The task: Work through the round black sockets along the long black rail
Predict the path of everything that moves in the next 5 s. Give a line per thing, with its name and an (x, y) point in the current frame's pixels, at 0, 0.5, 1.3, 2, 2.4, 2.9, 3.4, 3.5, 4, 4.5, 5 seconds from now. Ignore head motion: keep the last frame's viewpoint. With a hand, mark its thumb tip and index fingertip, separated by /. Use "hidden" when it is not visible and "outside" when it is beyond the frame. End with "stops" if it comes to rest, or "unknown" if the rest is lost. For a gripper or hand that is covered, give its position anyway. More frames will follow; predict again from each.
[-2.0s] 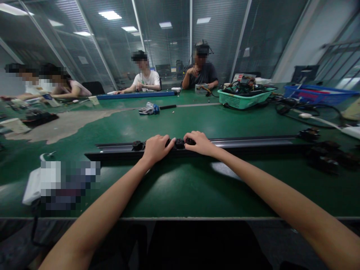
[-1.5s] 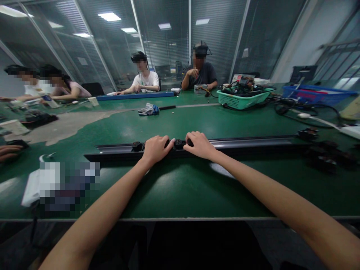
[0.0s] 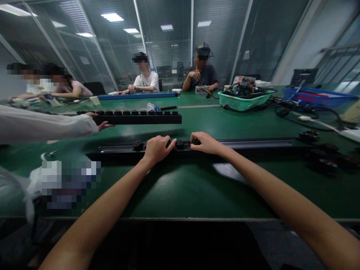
round black socket: (195, 141) (195, 142) (197, 142) (199, 143) (202, 142) (204, 141) (205, 141) (206, 141) (207, 141) (210, 141) (212, 140)
right hand: (191, 146)/(191, 144) (191, 146)/(192, 144) (193, 146)/(193, 144) (194, 145)/(194, 145) (196, 146)/(197, 145) (198, 146)/(199, 144) (199, 146)/(200, 145) (200, 146)/(200, 145) (202, 145)/(202, 145) (204, 145)/(204, 145) (206, 145)/(206, 144)

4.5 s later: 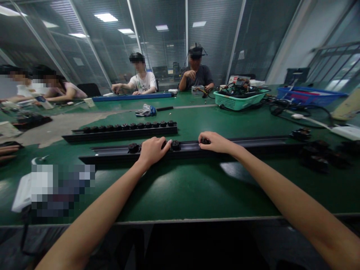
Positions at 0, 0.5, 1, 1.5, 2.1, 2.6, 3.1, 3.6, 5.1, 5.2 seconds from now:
round black socket: (205, 141) (207, 140) (207, 140) (210, 140) (212, 139) (215, 139) (219, 139) stops
right hand: (199, 146)/(200, 145) (201, 146)/(201, 145) (203, 145)/(203, 144) (206, 145)/(206, 144) (209, 145)/(209, 143) (212, 145)/(212, 143) (215, 145)/(215, 143) (215, 144)/(215, 143) (213, 141)/(217, 141) (214, 141)/(217, 141)

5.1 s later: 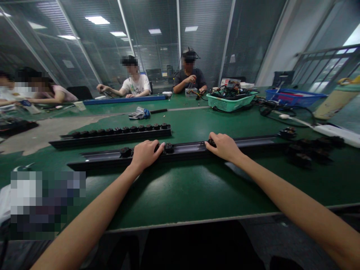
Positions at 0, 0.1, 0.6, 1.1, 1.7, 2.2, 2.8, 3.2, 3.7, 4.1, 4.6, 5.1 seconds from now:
round black socket: (212, 143) (212, 142) (215, 141) (218, 140) (225, 140) (225, 139) (225, 140) (226, 139) (231, 139) (233, 138) (234, 138) (236, 138)
right hand: (206, 143)/(210, 142) (206, 142)/(210, 142) (209, 144)/(212, 142) (212, 144)/(216, 141) (219, 143)/(223, 141) (219, 143)/(223, 140) (220, 143)/(223, 140) (221, 143)/(225, 140) (225, 143)/(229, 140) (227, 143)/(230, 140) (229, 143)/(232, 139) (230, 142)/(234, 139)

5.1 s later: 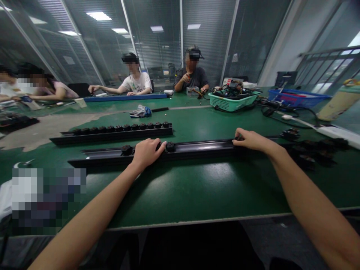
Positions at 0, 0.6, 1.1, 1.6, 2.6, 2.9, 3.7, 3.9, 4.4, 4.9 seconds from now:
round black socket: (239, 138) (240, 140) (241, 140) (249, 138) (254, 137) (256, 137) (261, 136) (262, 136) (266, 136) (271, 136)
right hand: (233, 142)/(237, 139) (232, 142)/(236, 141) (232, 142)/(238, 139) (238, 140)/(244, 139) (244, 140)/(250, 139) (246, 140)/(252, 139) (251, 139)/(256, 138) (252, 139)/(257, 138) (256, 139)/(260, 138) (261, 137)/(267, 137)

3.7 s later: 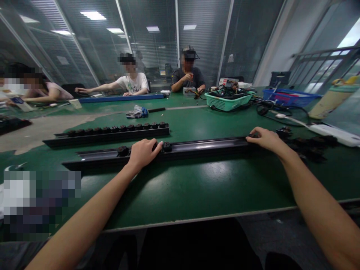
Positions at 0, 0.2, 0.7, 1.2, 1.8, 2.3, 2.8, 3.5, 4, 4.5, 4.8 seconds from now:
round black socket: (254, 135) (255, 135) (259, 135) (264, 135) (274, 134) (278, 133) (284, 134) (292, 137) (315, 138) hidden hidden
right hand: (245, 138)/(250, 137) (246, 138)/(251, 137) (250, 138)/(254, 137) (255, 136)/(260, 136) (266, 135)/(270, 135) (270, 135)/(276, 136) unknown

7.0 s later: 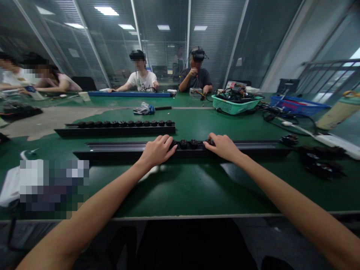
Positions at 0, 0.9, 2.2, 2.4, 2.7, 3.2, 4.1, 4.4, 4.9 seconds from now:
round black socket: (211, 143) (214, 143) (215, 145) (215, 143) (214, 145) (214, 144) (216, 144) (217, 143) (219, 143)
left hand: (176, 146)/(172, 143) (178, 149)/(180, 138) (178, 149)/(177, 141) stops
right hand: (204, 143)/(208, 143) (209, 145)/(212, 142) (210, 143)/(212, 141) (211, 144)/(212, 142) (210, 144)/(211, 137) (208, 143)/(210, 141) (211, 143)/(212, 142) stops

